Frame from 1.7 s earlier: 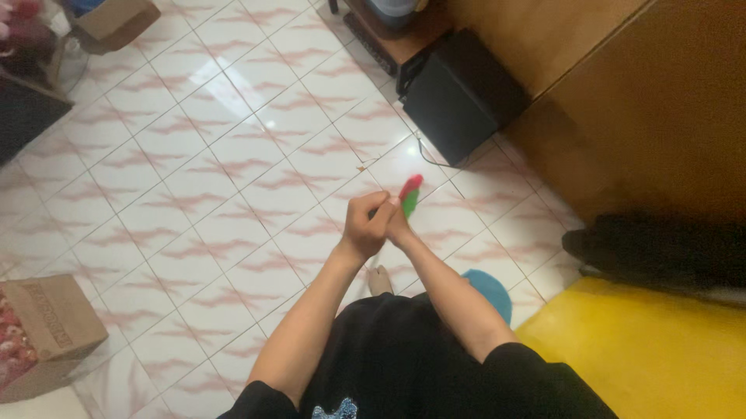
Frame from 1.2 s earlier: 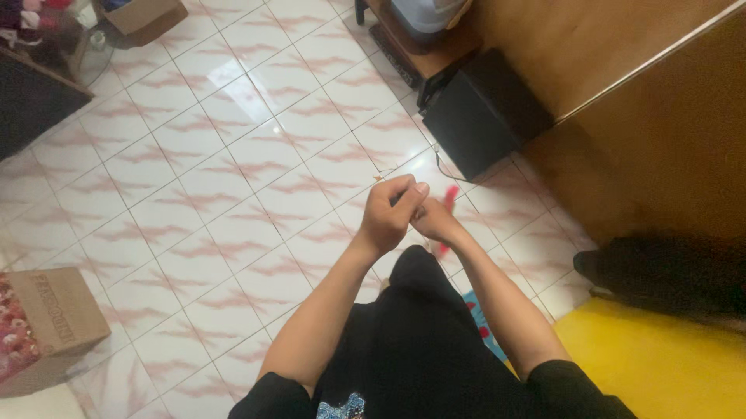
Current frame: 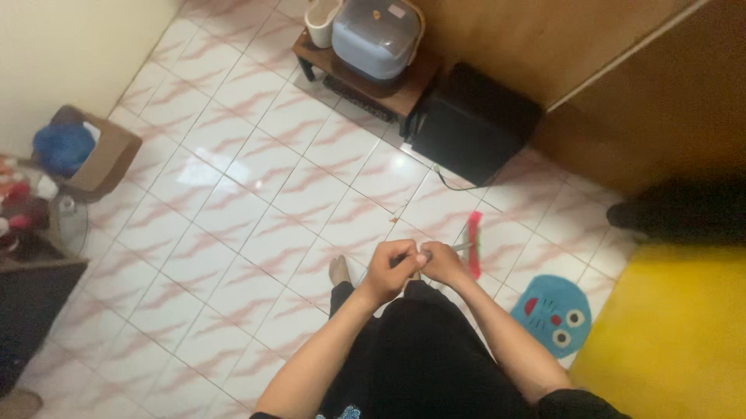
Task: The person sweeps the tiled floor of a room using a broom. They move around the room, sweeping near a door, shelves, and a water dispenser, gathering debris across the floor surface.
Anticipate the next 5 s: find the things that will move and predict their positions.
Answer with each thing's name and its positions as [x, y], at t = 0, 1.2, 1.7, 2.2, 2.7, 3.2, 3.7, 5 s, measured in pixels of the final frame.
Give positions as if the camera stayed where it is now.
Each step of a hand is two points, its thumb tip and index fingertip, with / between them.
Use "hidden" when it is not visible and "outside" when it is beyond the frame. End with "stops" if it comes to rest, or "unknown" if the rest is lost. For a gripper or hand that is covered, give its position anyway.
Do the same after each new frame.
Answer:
broom with pink bristles and green head: [469, 246] [480, 317] [384, 263] [491, 376] [400, 302] [482, 411] [417, 330] outside
left hand: [422, 256]/[407, 270] [418, 318]/[398, 320] [388, 323]/[371, 326] [434, 367]/[408, 366] [409, 364]/[386, 365] [440, 413]/[408, 404] [408, 386]/[382, 387] outside
right hand: [416, 260]/[424, 260] [413, 298]/[424, 300] [361, 266]/[364, 272] [425, 335]/[430, 342] [365, 296]/[364, 295] [424, 358]/[427, 365] [366, 315]/[367, 313] [364, 400]/[369, 401]

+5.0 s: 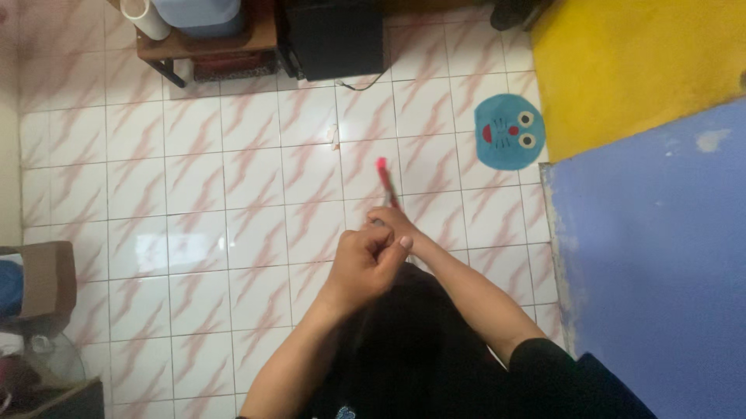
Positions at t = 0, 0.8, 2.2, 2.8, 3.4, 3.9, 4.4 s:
broom with pink bristles and green head: [388, 194] [443, 210] [584, 213] [506, 232] [568, 255] [517, 265] [577, 280]
left hand: [403, 241]/[378, 261] [534, 254]/[511, 267] [654, 267]/[626, 274] [555, 271]/[539, 283] [554, 285]/[530, 304] [547, 315]/[532, 323] [636, 366]/[607, 375]
right hand: [369, 228]/[374, 228] [425, 240]/[426, 236] [532, 242]/[530, 237] [462, 260]/[460, 252] [497, 266]/[504, 267] [465, 286]/[464, 283] [514, 291]/[514, 294]

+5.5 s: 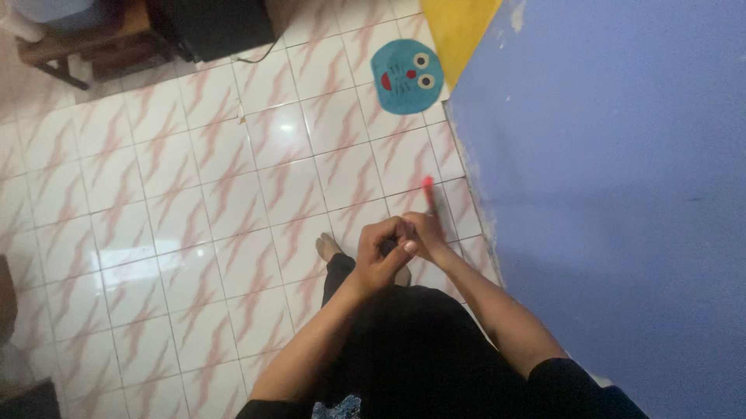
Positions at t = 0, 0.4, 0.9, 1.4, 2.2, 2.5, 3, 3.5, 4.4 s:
broom with pink bristles and green head: [431, 205] [411, 221] [316, 199] [440, 255] [363, 276] [386, 301] [283, 284] [487, 313] [477, 309]
left hand: [412, 241]/[402, 250] [400, 247]/[393, 261] [407, 257]/[396, 270] [389, 250]/[381, 272] [297, 304]/[283, 325] [331, 327]/[316, 337] [330, 371]/[312, 384] [436, 357]/[420, 371] [455, 357]/[442, 371]
right hand: [398, 231]/[407, 231] [381, 250]/[385, 247] [340, 232]/[342, 218] [392, 255]/[397, 256] [332, 286]/[339, 283] [345, 305]/[350, 303] [285, 306]/[295, 296] [427, 308]/[435, 309] [427, 305]/[432, 305]

